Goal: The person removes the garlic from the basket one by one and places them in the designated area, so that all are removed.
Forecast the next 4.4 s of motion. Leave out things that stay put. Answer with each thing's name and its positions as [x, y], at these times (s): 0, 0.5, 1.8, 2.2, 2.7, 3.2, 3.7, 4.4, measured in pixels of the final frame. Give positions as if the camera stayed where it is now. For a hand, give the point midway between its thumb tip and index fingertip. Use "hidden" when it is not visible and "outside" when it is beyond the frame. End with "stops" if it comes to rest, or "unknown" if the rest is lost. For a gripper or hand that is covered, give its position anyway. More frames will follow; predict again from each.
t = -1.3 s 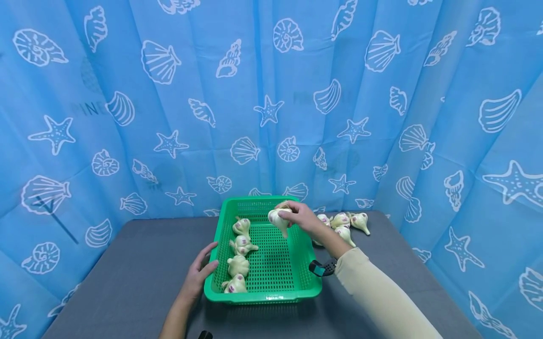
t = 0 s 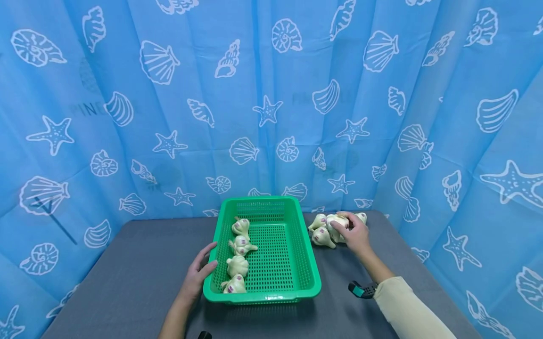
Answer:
white garlic bulb: [338, 224] [351, 229] [363, 236] [363, 237] stops
right hand: [339, 219] [352, 223] [365, 232] [366, 234] [372, 238] [366, 225] [349, 214] [321, 199]

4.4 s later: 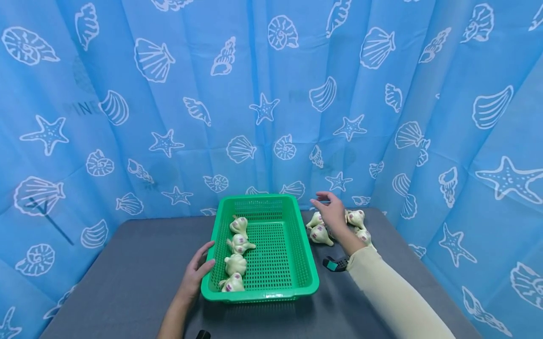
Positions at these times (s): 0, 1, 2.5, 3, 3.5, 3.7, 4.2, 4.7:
white garlic bulb: [240, 244] [240, 244] [240, 244] [238, 244] [239, 245] [240, 244] [242, 235] [247, 226]
right hand: [319, 197] [270, 202] [240, 240] [242, 243] [242, 244] [242, 244] [246, 234] [250, 224]

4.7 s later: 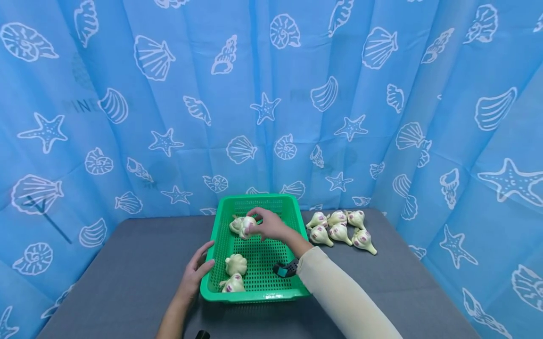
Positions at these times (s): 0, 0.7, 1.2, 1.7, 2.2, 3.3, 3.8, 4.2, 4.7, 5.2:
white garlic bulb: [247, 226] [264, 215] [284, 216] [306, 213] [317, 226] [322, 249] stops
right hand: [250, 224] [269, 212] [288, 213] [312, 210] [322, 221] [327, 245] [326, 247] [328, 247] [341, 238] [336, 223]

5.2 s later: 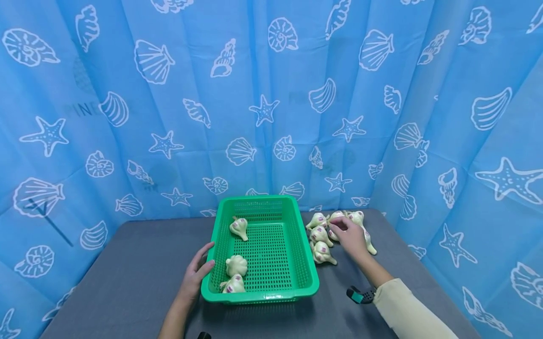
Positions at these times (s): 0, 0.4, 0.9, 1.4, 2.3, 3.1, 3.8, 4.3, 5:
white garlic bulb: [238, 227] [238, 227] [238, 227] [238, 227] [238, 227] [238, 227] [238, 234] [238, 242] [238, 242]
right hand: [336, 223] [325, 213] [310, 200] [290, 197] [253, 213] [242, 229] [240, 235] [240, 245] [239, 244]

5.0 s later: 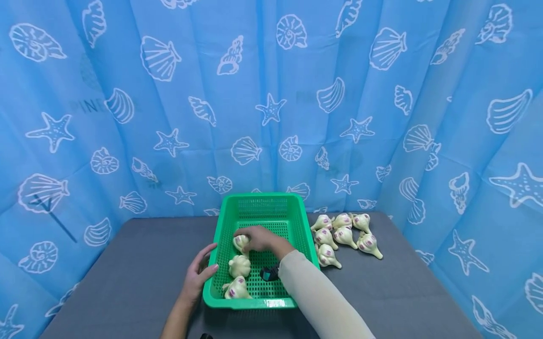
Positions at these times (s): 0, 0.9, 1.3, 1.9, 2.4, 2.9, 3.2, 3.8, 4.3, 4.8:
white garlic bulb: [242, 243] [240, 231] [251, 223] [275, 217] [295, 217] [317, 223] [329, 228] [347, 240] [352, 252] [351, 256]
right hand: [243, 244] [241, 232] [253, 224] [276, 217] [297, 217] [319, 221] [332, 226] [349, 240] [354, 250] [353, 254]

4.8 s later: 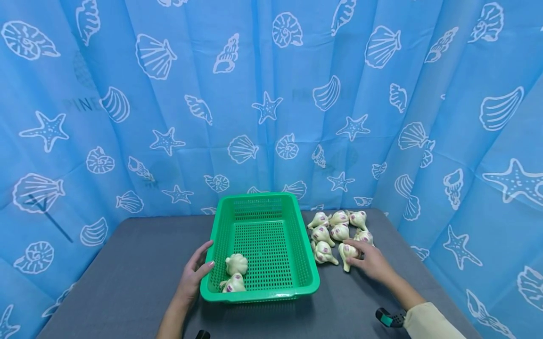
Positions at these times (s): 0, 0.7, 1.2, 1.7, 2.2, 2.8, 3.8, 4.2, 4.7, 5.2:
right hand: [350, 250] [350, 249] [352, 246] [354, 235] [344, 223] [316, 210] [266, 216] [255, 231] [244, 244] [235, 255]

